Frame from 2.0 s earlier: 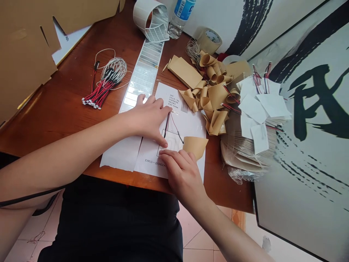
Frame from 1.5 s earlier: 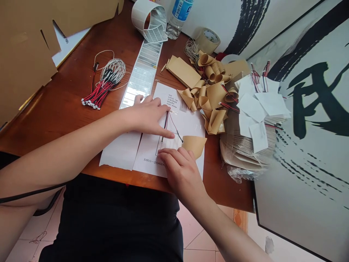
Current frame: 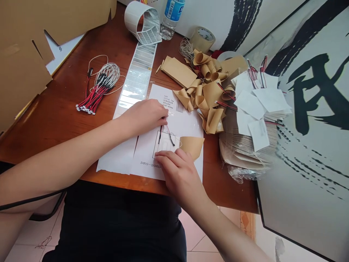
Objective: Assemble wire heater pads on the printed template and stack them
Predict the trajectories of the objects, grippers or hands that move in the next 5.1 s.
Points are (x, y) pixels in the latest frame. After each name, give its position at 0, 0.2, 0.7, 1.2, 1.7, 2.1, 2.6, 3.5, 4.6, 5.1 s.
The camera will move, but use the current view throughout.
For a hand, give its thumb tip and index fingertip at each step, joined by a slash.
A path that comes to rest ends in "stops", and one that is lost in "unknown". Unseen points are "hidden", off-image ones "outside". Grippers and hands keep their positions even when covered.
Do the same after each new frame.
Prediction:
left hand: (166, 122)/(166, 121) (164, 140)/(169, 117) (160, 151)/(168, 118) (163, 151)/(169, 118) unknown
right hand: (168, 161)/(155, 161) (168, 160)/(154, 161) (169, 161)/(159, 161) (170, 162)/(160, 163) (169, 160)/(162, 160) (170, 158)/(164, 160) (170, 159)/(161, 161) (165, 159)/(157, 161) stops

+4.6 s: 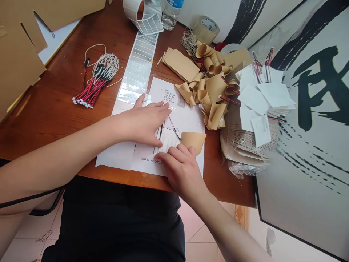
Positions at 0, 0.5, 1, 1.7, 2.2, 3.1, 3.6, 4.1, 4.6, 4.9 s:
right hand: (164, 155)/(157, 158) (168, 157)/(157, 158) (166, 156)/(158, 156) (163, 155)/(160, 159) (163, 153)/(159, 155) (167, 153)/(164, 156) (168, 150)/(165, 153) (168, 147)/(165, 150) stops

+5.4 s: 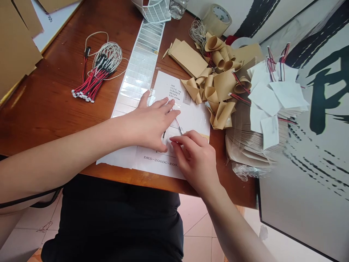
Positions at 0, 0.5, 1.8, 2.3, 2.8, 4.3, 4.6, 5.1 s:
left hand: (165, 148)/(178, 112) (165, 146)/(178, 113) (165, 145)/(177, 114) (165, 146)/(177, 117) (165, 150)/(177, 111) (166, 117)/(173, 105) (166, 115)/(172, 106) (161, 115)/(171, 106)
right hand: (176, 142)/(170, 143) (172, 142)/(168, 144) (171, 142)/(170, 145) (170, 141)/(171, 146) (190, 139)/(186, 132) (190, 136)/(189, 139) (205, 128)/(201, 131) (178, 128)/(182, 130)

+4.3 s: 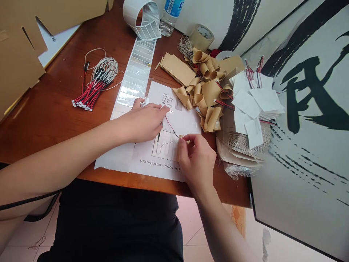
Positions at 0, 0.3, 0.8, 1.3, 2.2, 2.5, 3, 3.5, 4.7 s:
left hand: (160, 123)/(167, 111) (160, 121)/(166, 113) (155, 121)/(165, 112) (156, 121)/(165, 111) (158, 117)/(165, 108) (161, 122)/(164, 109) (157, 119)/(164, 110) (158, 116)/(164, 109) (162, 115)/(165, 111)
right hand: (183, 140)/(182, 143) (195, 132)/(192, 135) (172, 133)/(176, 134) (179, 137)/(178, 137) (182, 139)/(178, 137) (179, 137)/(173, 139) (177, 140)/(167, 136) (178, 134)/(170, 133) (174, 133)/(176, 137)

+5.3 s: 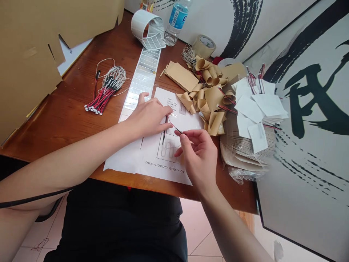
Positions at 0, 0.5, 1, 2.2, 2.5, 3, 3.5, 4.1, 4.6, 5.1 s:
left hand: (172, 124)/(171, 115) (171, 124)/(170, 115) (171, 124)/(170, 115) (171, 124)/(170, 115) (171, 124)/(171, 115) (167, 116)/(170, 115) stops
right hand: (180, 135)/(184, 138) (178, 139)/(180, 142) (179, 138)/(172, 131) (180, 136)/(176, 134) (178, 138)/(176, 135) (175, 142)/(172, 140) (177, 144)/(178, 147) (176, 145)/(177, 150) (175, 144)/(177, 150) (178, 142)/(180, 146)

